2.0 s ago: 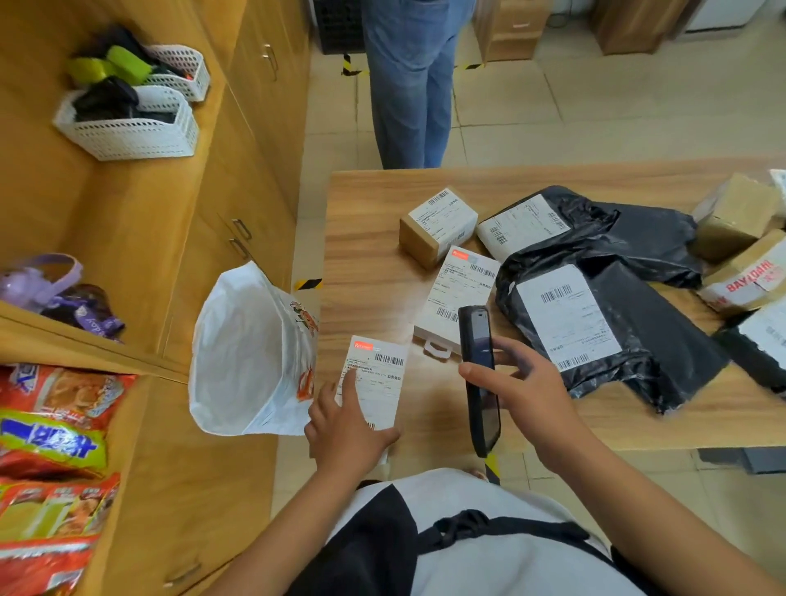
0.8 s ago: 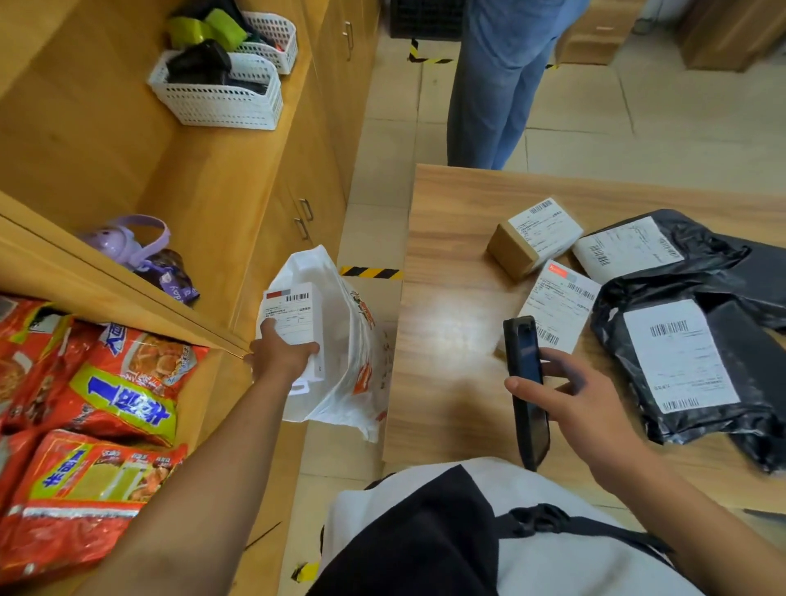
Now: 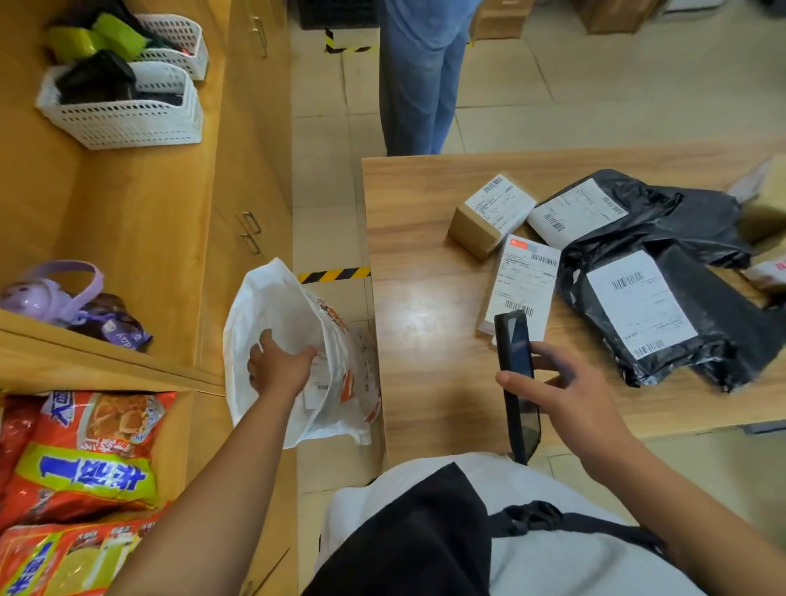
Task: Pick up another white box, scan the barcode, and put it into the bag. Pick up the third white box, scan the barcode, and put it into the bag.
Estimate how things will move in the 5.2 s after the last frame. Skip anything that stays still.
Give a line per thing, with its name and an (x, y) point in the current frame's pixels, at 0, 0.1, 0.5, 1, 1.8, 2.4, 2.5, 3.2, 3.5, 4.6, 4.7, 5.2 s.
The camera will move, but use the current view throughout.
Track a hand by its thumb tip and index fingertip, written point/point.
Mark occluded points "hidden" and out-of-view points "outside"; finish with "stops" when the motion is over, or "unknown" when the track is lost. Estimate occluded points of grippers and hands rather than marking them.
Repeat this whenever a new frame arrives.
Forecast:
black handheld barcode scanner: (518, 385) (527, 387) (612, 409) (737, 459) (685, 426) (653, 420) (646, 417) (639, 428) (655, 470) (670, 461) (659, 450) (619, 403)
flat white box with label: (521, 288) (521, 288) (521, 288) (528, 287) (483, 366) (479, 385) (477, 384) (484, 379) (485, 377) (466, 384) (461, 386) (473, 379)
left hand: (315, 343)/(267, 330) (335, 338)/(292, 320) (472, 330)/(437, 292) (553, 328)/(509, 278) (520, 406)/(465, 361) (475, 379)/(421, 352) (460, 372)/(422, 351) (461, 368)/(444, 331) (462, 364)/(448, 326) (449, 362)/(457, 318) (445, 360)/(460, 317) (489, 436)/(445, 370)
right hand: (501, 375)/(517, 338) (509, 374)/(527, 338) (598, 390)/(616, 359) (713, 434)/(749, 415) (686, 415)/(670, 370) (648, 411)/(636, 361) (638, 408)/(630, 361) (597, 432)/(607, 390) (601, 481)/(627, 447) (633, 465)/(632, 438) (629, 446)/(622, 418) (608, 394)/(601, 354)

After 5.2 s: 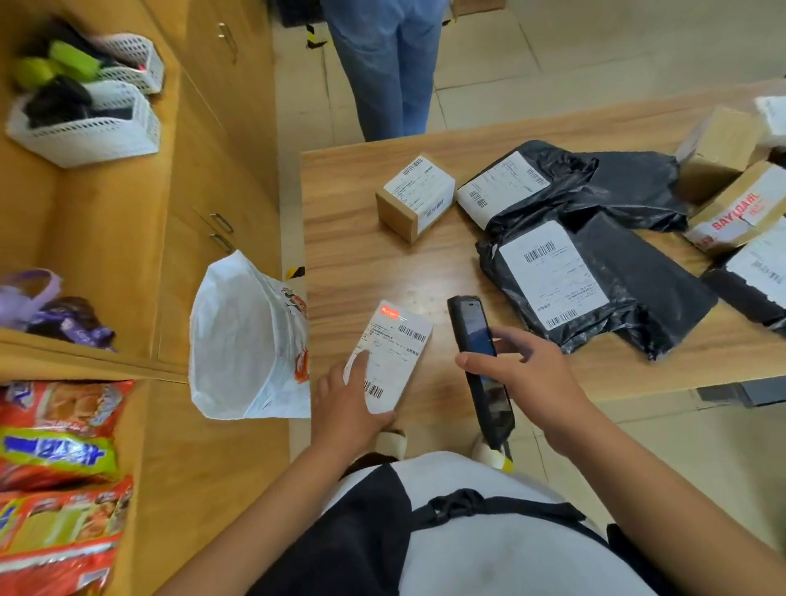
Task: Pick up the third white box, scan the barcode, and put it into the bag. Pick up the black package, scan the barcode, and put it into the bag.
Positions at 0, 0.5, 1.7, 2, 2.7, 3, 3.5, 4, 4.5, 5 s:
black handheld barcode scanner: (480, 370) (430, 362) (387, 383) (407, 380) (620, 390) (681, 406) (713, 410) (670, 381) (620, 380) (595, 381)
flat white box with label: (388, 356) (346, 355) (239, 345) hidden hidden hidden hidden hidden hidden hidden
crinkled black package with label: (553, 278) (553, 278) (553, 278) (553, 278) (553, 278) (555, 284) (548, 284) (508, 315) (432, 364) (441, 362)
left hand: (399, 409)/(360, 349) (363, 406)/(319, 352) (234, 348)/(192, 338) (256, 349)/(261, 337) (498, 302)/(511, 275) (521, 285)/(595, 263) (534, 285)/(581, 262) (529, 331)/(505, 271) (457, 347)/(386, 327) (471, 390)/(462, 339)
right hand: (455, 361)/(478, 325) (404, 346)/(422, 308) (357, 379)/(402, 333) (378, 372)/(424, 329) (607, 365)/(623, 343) (667, 380)/(686, 364) (712, 384)/(720, 366) (664, 361)/(667, 334) (613, 366)/(610, 328) (585, 364)/(592, 324)

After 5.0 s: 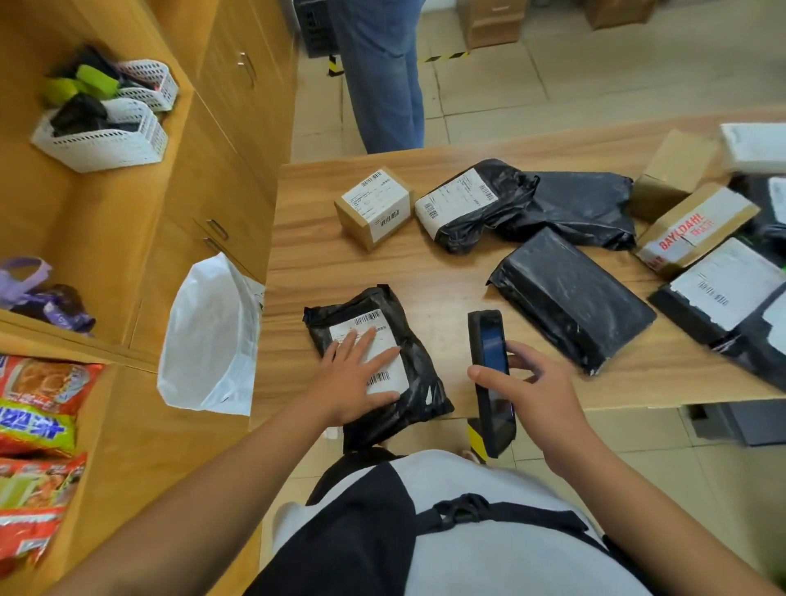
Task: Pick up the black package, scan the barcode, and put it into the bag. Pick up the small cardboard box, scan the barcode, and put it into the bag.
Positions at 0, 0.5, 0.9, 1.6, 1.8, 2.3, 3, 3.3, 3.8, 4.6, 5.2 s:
black handheld barcode scanner: (493, 382) (456, 379) (440, 385) (430, 407) (435, 408) (450, 410) (445, 381) (422, 371) (317, 341) (271, 328) (335, 305)
crinkled black package with label: (373, 362) (370, 334) (366, 334) (368, 336) (369, 335) (362, 344) (360, 343) (340, 339) (174, 326) (192, 327) hidden
left hand: (397, 391)/(396, 342) (402, 359)/(387, 306) (382, 373)/(376, 308) (376, 387)/(376, 309) (374, 392)/(376, 309) (325, 347)/(379, 347) (368, 382)/(347, 324) (357, 379)/(328, 321) (201, 340)/(156, 321) (205, 324)/(163, 321) (316, 242)/(287, 207)
right hand: (475, 363)/(502, 329) (431, 362)/(467, 334) (395, 384)/(449, 351) (392, 410)/(434, 391) (399, 412)/(441, 395) (410, 397)/(451, 387) (422, 362)/(452, 336) (400, 354)/(430, 325) (295, 333)/(320, 302) (241, 319)/(296, 286) (307, 287)/(371, 262)

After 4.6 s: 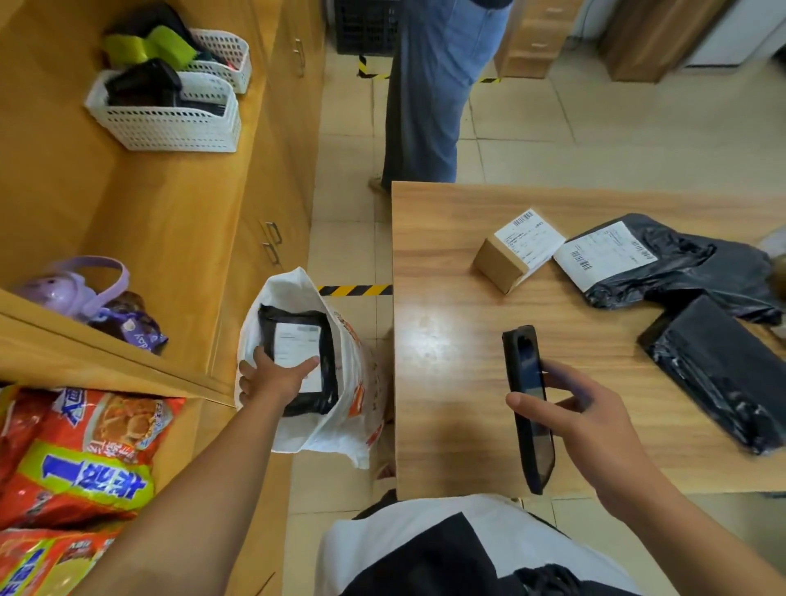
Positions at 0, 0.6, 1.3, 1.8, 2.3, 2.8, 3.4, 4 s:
black handheld barcode scanner: (529, 408) (607, 387) (729, 376) (721, 364) (718, 389) (712, 404) (756, 468) (776, 477)
small cardboard box with label: (518, 248) (518, 248) (530, 253) (576, 381) (572, 397) stops
left hand: (318, 358)/(259, 348) (481, 285)/(440, 238) (544, 274)/(513, 232) (568, 384)/(555, 369) (562, 390)/(548, 370) (589, 439)/(549, 356) (573, 434)/(544, 367) (575, 435)/(548, 370)
right hand: (518, 401)/(528, 351) (610, 373)/(614, 333) (722, 357)/(719, 335) (717, 350)/(704, 334) (705, 375)/(704, 347) (696, 390)/(691, 356) (699, 470)/(716, 437) (709, 474)/(730, 444)

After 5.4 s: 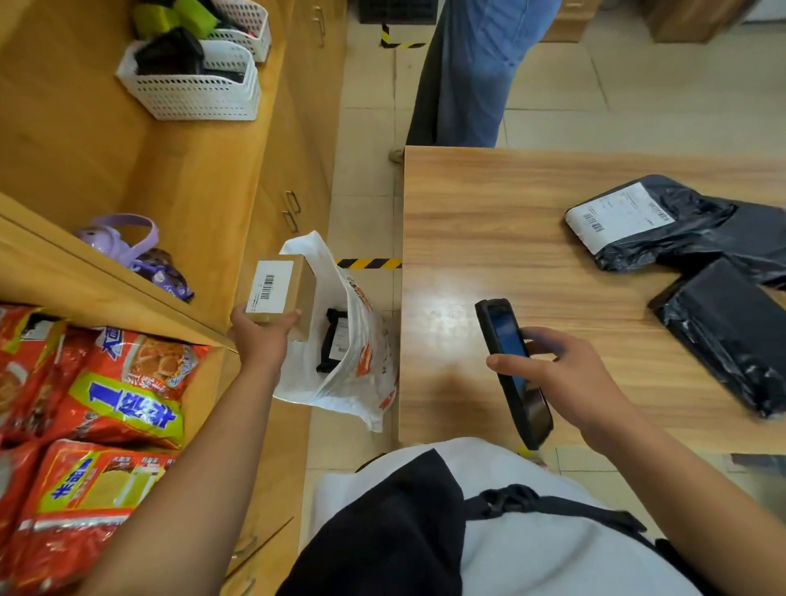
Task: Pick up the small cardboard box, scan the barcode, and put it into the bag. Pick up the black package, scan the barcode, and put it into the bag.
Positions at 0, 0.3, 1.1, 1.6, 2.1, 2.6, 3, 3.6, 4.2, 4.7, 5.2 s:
black handheld barcode scanner: (513, 372) (549, 378) outside outside outside outside outside outside (762, 398) (706, 387) (706, 411)
small cardboard box with label: (281, 292) (333, 353) hidden hidden hidden hidden hidden hidden hidden hidden hidden
rectangular black package with label: (727, 332) (727, 332) (727, 332) (719, 330) (758, 346) (684, 335) (606, 362) (604, 368) (512, 330) (538, 339) (541, 336)
left hand: (301, 309)/(246, 301) (330, 328)/(299, 315) (716, 354)/(735, 341) (765, 389)/outside outside (726, 381)/(701, 284) (622, 414)/(571, 353) (633, 413)/(651, 344) (577, 344)/(514, 299) (525, 330)/(507, 311) (531, 325)/(513, 308)
right hand: (490, 357)/(512, 324) (526, 358)/(548, 337) outside outside outside outside outside outside (757, 373)/(749, 352) (686, 368)/(694, 346) (661, 404)/(683, 385)

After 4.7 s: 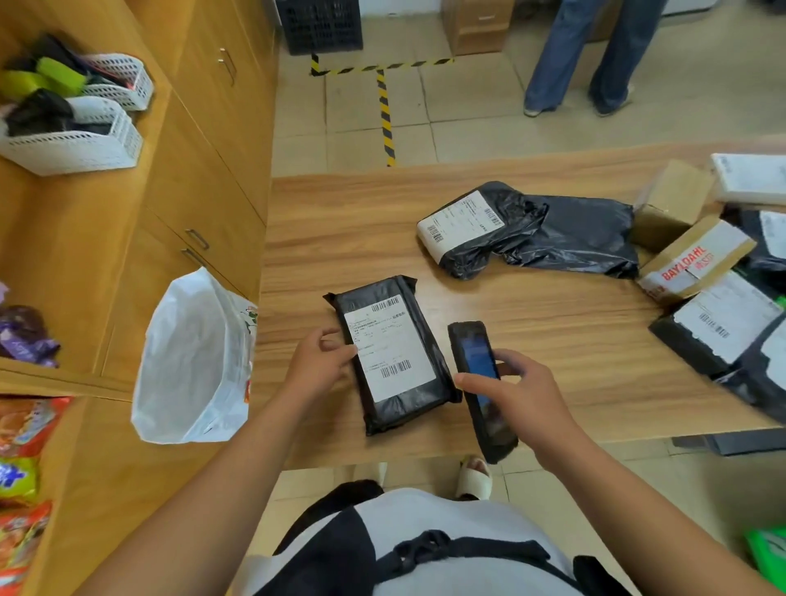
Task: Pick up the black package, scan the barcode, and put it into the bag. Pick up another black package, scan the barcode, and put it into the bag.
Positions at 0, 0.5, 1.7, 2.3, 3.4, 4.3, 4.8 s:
black handheld barcode scanner: (483, 390) (476, 413) (483, 433) (483, 387) (364, 370) (318, 361) (367, 335)
rectangular black package with label: (392, 353) (387, 349) (392, 351) (392, 365) (160, 365) (187, 356) (195, 373)
left hand: (354, 348)/(341, 331) (369, 341)/(358, 325) (373, 336)/(367, 317) (419, 413)/(369, 346) (197, 393)/(142, 371) (190, 356)/(148, 356) (283, 314)/(254, 292)
right hand: (456, 373)/(481, 349) (429, 412)/(471, 388) (430, 431)/(476, 414) (456, 366)/(474, 352) (339, 361)/(355, 329) (287, 350)/(332, 315) (346, 326)/(372, 295)

